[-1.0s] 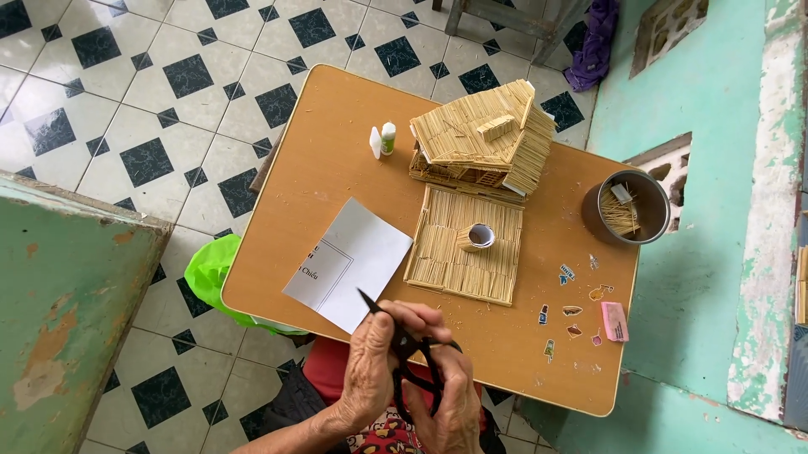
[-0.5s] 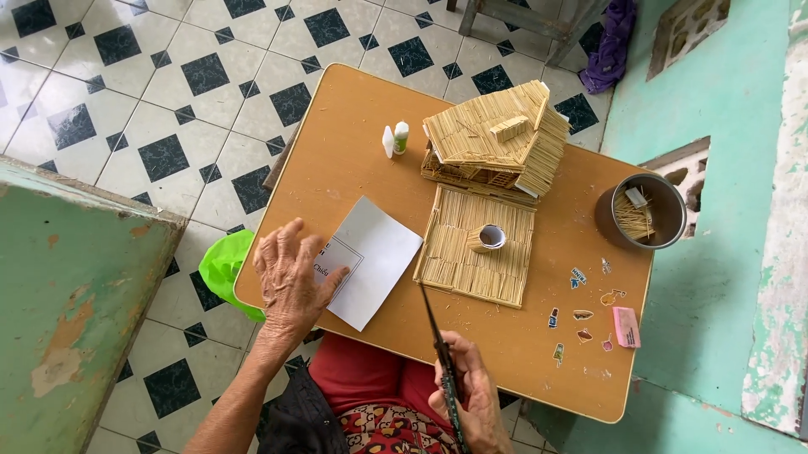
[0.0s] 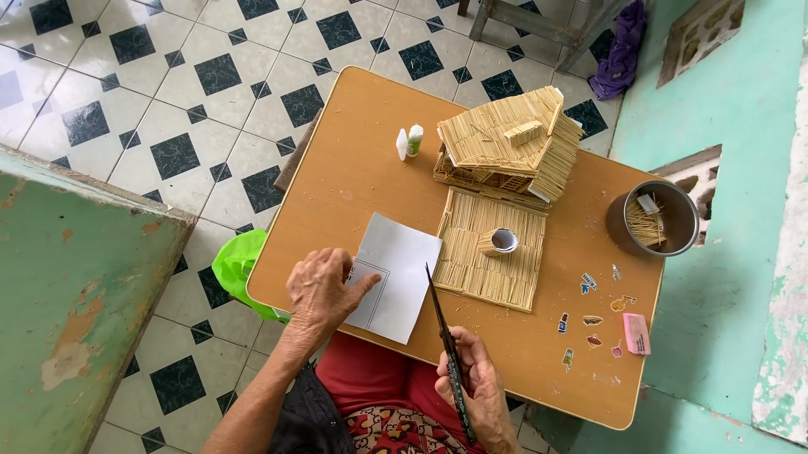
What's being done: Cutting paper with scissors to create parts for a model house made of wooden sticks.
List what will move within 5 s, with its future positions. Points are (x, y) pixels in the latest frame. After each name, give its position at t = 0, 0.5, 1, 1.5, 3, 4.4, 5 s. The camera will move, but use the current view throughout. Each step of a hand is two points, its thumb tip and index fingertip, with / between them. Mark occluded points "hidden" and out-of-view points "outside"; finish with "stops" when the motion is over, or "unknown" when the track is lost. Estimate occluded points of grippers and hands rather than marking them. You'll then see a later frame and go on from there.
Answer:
black scissors: (449, 346) (482, 358) (516, 374) (500, 329) (506, 339) (496, 325) (497, 389)
white printed paper sheet: (389, 277) (383, 285) (401, 293) (426, 323) (434, 320) (428, 300) (385, 280)
left hand: (379, 277)/(346, 276) (351, 280)/(343, 282) (365, 288)/(361, 288) (394, 311)/(392, 310) (416, 324)/(427, 304) (419, 347)/(426, 324) (369, 308)/(375, 285)
right hand: (437, 376)/(449, 332) (472, 392)/(482, 342) (506, 412)/(508, 359) (471, 339)/(503, 311) (477, 352)/(504, 319) (462, 322)/(486, 319) (483, 422)/(489, 374)

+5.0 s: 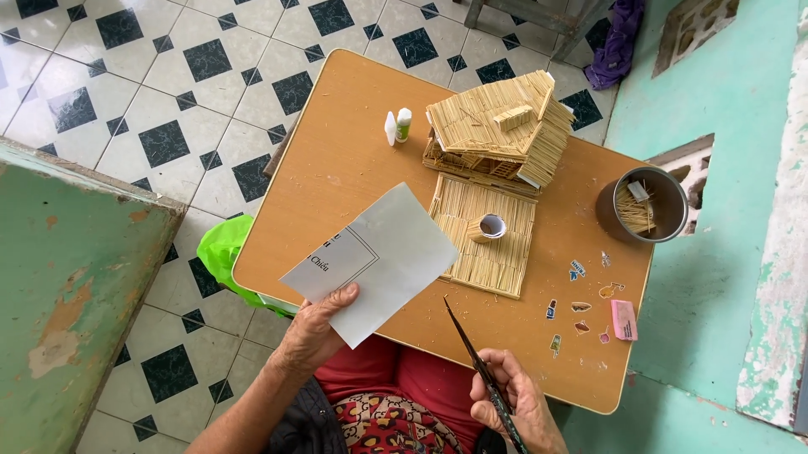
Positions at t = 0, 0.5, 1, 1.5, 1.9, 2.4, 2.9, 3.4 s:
black scissors: (484, 372) (468, 368) (463, 359) (462, 357) (460, 354) stops
white printed paper sheet: (371, 264) (391, 285) stops
left hand: (354, 291)/(362, 269) (371, 306)/(383, 293) (369, 307)/(378, 286) (373, 308)/(379, 285) (372, 307)/(380, 291) (370, 307)/(380, 287) (368, 307)/(381, 298) (366, 308)/(376, 299)
right hand: (468, 404)/(475, 358) (453, 393)/(457, 347) (444, 384)/(453, 339) (445, 385)/(452, 338) (443, 380)/(449, 337) stops

